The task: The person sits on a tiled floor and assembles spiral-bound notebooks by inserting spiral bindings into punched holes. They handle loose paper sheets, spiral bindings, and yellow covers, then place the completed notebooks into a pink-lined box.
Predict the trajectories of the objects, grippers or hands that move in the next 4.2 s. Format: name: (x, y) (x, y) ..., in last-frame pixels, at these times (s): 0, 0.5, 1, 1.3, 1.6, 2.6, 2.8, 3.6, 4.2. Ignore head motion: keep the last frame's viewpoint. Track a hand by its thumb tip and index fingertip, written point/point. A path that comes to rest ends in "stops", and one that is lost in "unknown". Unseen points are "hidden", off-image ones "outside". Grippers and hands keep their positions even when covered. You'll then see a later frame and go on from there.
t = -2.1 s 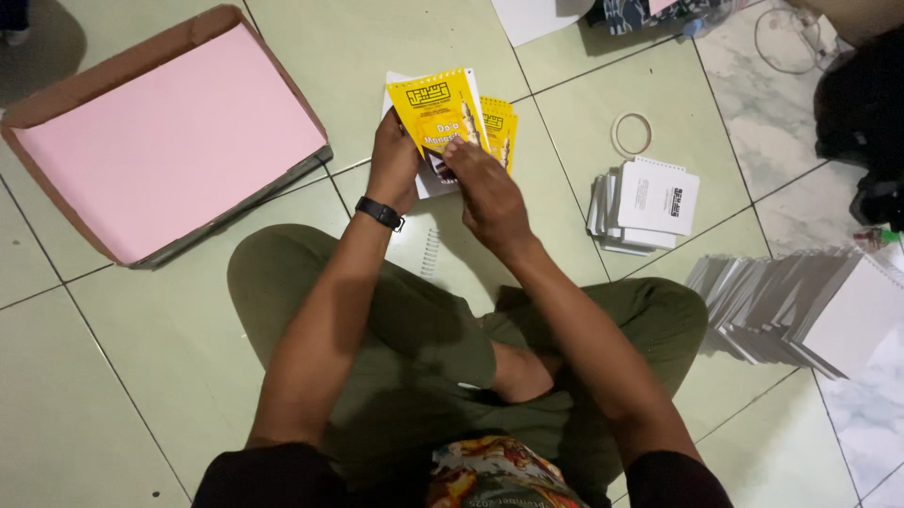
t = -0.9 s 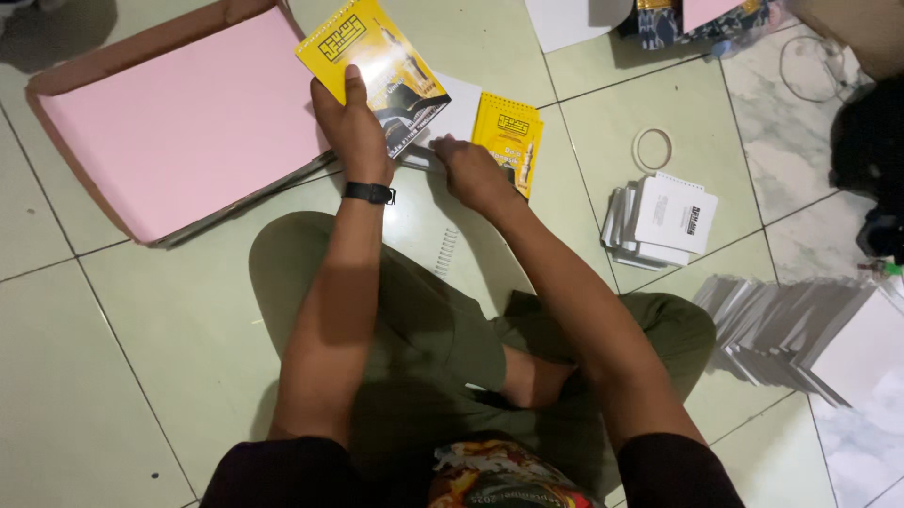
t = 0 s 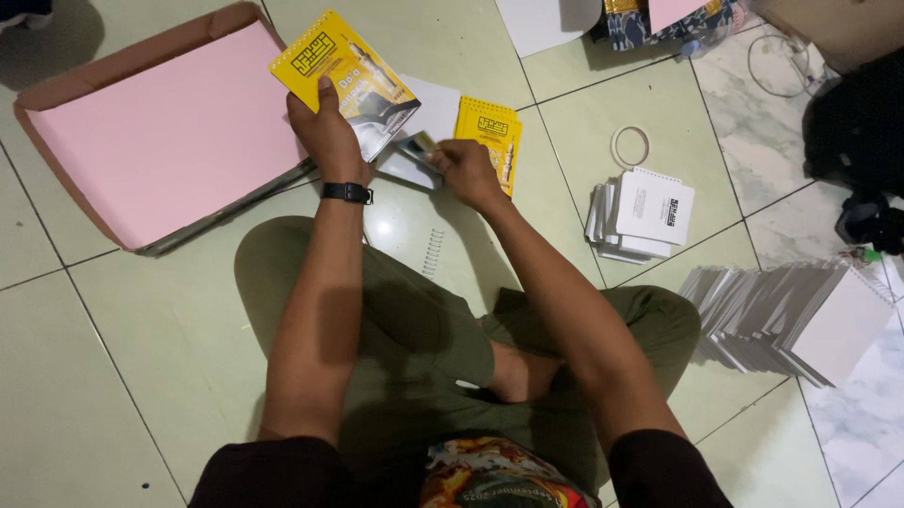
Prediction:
punched page stack with yellow cover: (347, 86) (414, 128) (503, 165) (551, 202) (554, 215) (559, 220) (556, 222) (545, 230) (507, 174)
white punched back cover: (424, 124) (426, 103) hidden hidden hidden hidden hidden hidden hidden
left hand: (324, 81)/(320, 79) (414, 88)/(418, 95) (493, 146)/(462, 123) (528, 205)/(529, 176) (532, 228)/(531, 193) (573, 220)/(536, 195) (550, 225)/(532, 195) (550, 228)/(531, 201) (508, 169)/(474, 131)
right hand: (429, 155)/(429, 165) (453, 160)/(430, 132) (514, 188)/(529, 153) (555, 225)/(572, 200) (549, 236)/(560, 226) (556, 238)/(564, 223) (560, 238)/(563, 228) (548, 256)/(554, 240) (519, 263)/(530, 230)

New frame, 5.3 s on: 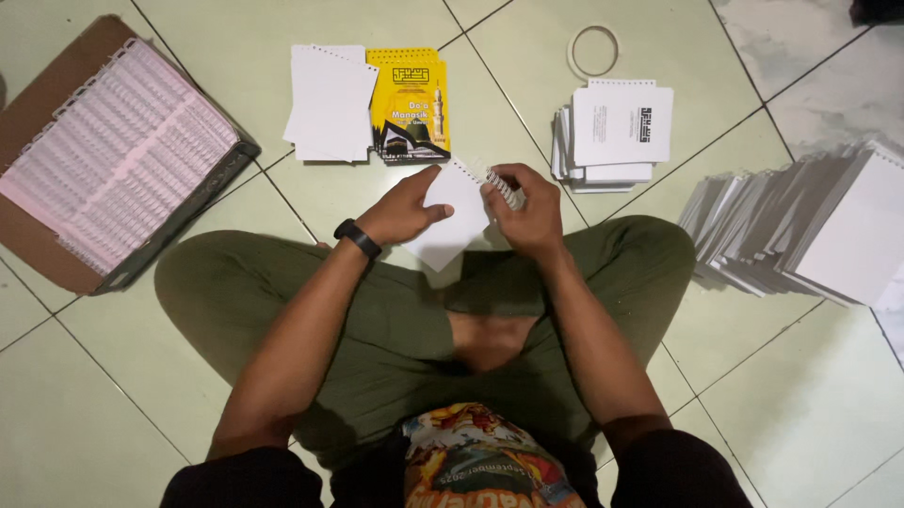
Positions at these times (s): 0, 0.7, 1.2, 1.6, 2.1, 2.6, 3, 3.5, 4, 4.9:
punched page stack with yellow cover: (449, 216) (455, 228) (457, 234) (458, 237) (454, 234) (452, 236) (448, 236) stops
white spiral binding wire: (503, 189) (486, 194) (488, 206) (491, 210) (488, 204) (487, 200) (486, 199) (482, 200) stops
left hand: (459, 208)/(456, 172) (463, 220)/(455, 177) (460, 230)/(459, 188) (463, 233)/(463, 192) (459, 231)/(462, 193) (460, 230)/(461, 190) (458, 227)/(460, 188) (453, 227)/(457, 189) (452, 228)/(451, 185) (457, 226)/(451, 182)
right hand: (483, 187)/(493, 172) (478, 204)/(490, 186) (478, 193)/(476, 168) (476, 188)/(475, 189) (476, 189)/(478, 188) (474, 191)/(480, 190) (480, 188)/(481, 191) (476, 188)/(480, 190) (475, 188)/(474, 200) (481, 200)/(479, 205)

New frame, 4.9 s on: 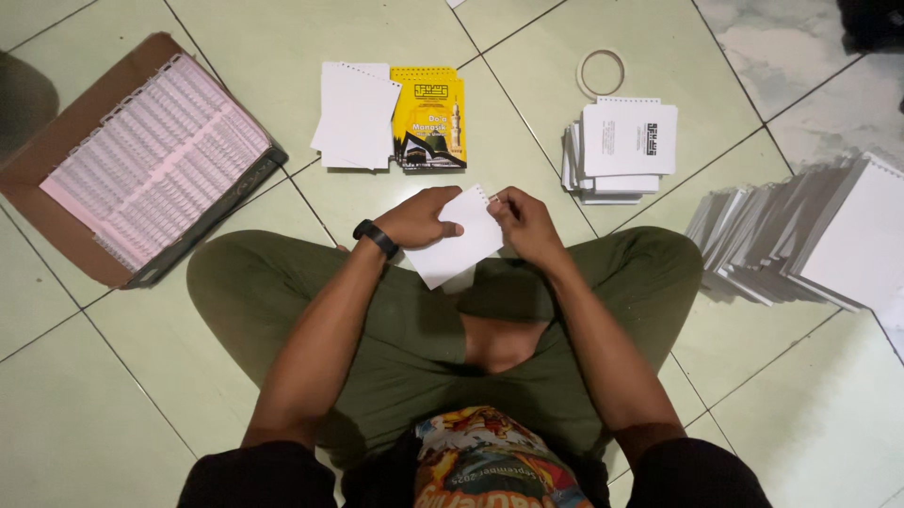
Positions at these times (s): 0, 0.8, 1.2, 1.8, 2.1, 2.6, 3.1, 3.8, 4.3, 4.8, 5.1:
left hand: (472, 226)/(466, 187) (474, 224)/(466, 183) (474, 225)/(472, 192) (469, 219)/(469, 180) (467, 214)/(472, 181) (468, 223)/(470, 190) (475, 228)/(467, 185) (466, 232)/(472, 195) (472, 236)/(478, 198) stops

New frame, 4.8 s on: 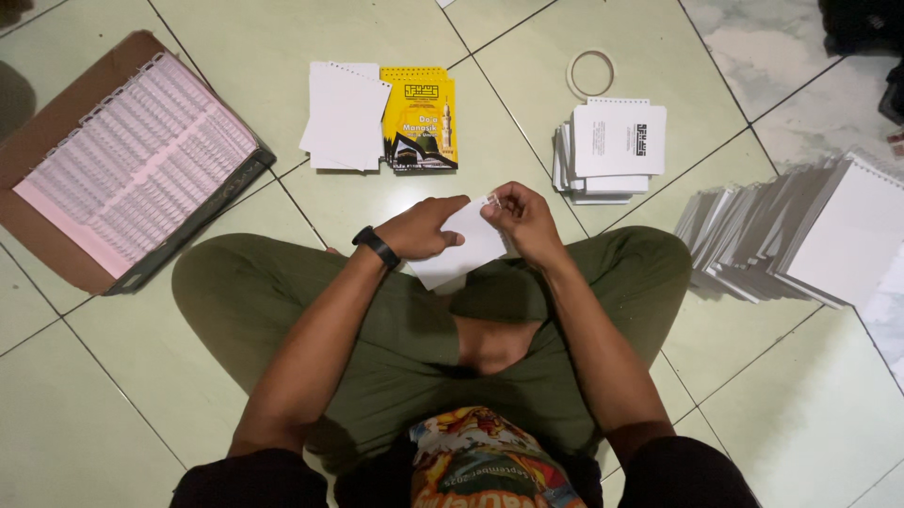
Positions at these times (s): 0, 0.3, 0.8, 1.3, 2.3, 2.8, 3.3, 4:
punched page stack with yellow cover: (460, 243) (458, 236) (458, 234) (454, 229) (455, 233) (454, 239) (453, 226) (490, 196)
white spiral binding wire: (496, 206) (495, 201) (495, 202) (498, 203) (495, 201) (491, 200) (487, 194) (500, 152)
left hand: (464, 237)/(476, 200) (460, 230)/(474, 193) (458, 227)/(472, 188) (456, 223)/(470, 185) (461, 225)/(469, 192) (461, 230)/(470, 193) (460, 222)/(460, 179) (486, 197)/(473, 168)

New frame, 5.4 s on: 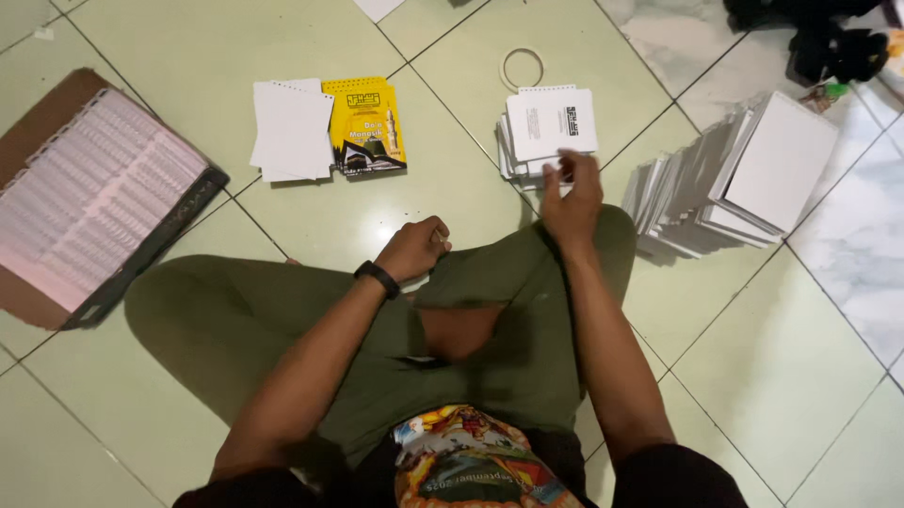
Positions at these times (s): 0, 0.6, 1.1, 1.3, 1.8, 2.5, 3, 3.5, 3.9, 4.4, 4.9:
white page stack with black logo: (551, 123) (552, 123) (502, 144) (430, 193) (420, 181) (414, 186) (412, 189) (412, 187) (416, 187) (413, 185) (419, 198)
left hand: (445, 244)/(443, 237) (446, 238)/(445, 229) (430, 196)/(416, 157) (413, 198)/(408, 164) (404, 191)/(380, 162) (397, 193)/(380, 168) (399, 196)/(376, 171) (401, 196)/(385, 172) (397, 194)/(375, 171) (398, 193)/(377, 165) (409, 194)/(389, 161)
right hand: (548, 162)/(559, 152) (572, 136)/(596, 135) (521, 152)/(539, 130) (454, 197)/(451, 175) (433, 198)/(445, 169) (431, 198)/(430, 188) (429, 200)/(427, 192) (432, 200)/(427, 166) (435, 199)/(436, 183) (431, 199)/(431, 186) (432, 211)/(434, 187)

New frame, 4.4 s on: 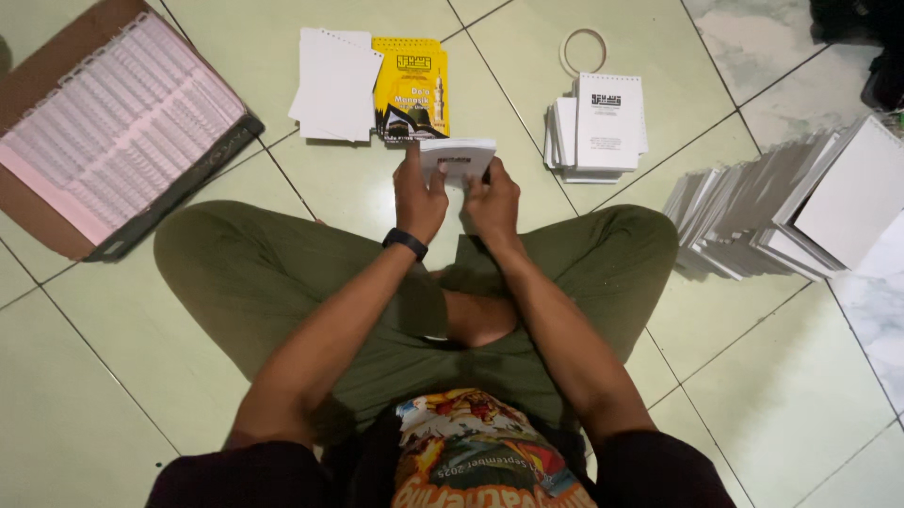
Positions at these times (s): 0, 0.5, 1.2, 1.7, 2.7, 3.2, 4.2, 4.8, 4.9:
white page stack with black logo: (456, 159) (462, 173) (342, 78) (296, 59) (309, 80) (214, 71) (327, 115) (428, 122) (447, 130)
yellow printed front cover: (412, 90) (412, 90) (412, 90) (415, 82) (350, 67) (202, 59) (274, 66) (426, 82) (448, 111)
white punched back cover: (335, 85) (335, 85) (335, 85) (335, 85) (322, 75) (317, 71) (286, 41) (423, 127) (443, 138)
left hand: (441, 166)/(423, 133) (454, 169)/(437, 130) (339, 74)/(279, 43) (291, 55)/(264, 38) (284, 41)/(318, 42) (184, 55)/(151, 50) (300, 74)/(287, 55) (418, 108)/(390, 82) (428, 126)/(410, 95)
right hand: (472, 177)/(475, 163) (473, 189)/(479, 164) (447, 107)/(466, 97) (427, 109)/(444, 94) (380, 71)/(388, 60) (321, 156)/(319, 86) (366, 89)/(332, 77) (442, 157)/(463, 110) (463, 160)/(480, 123)

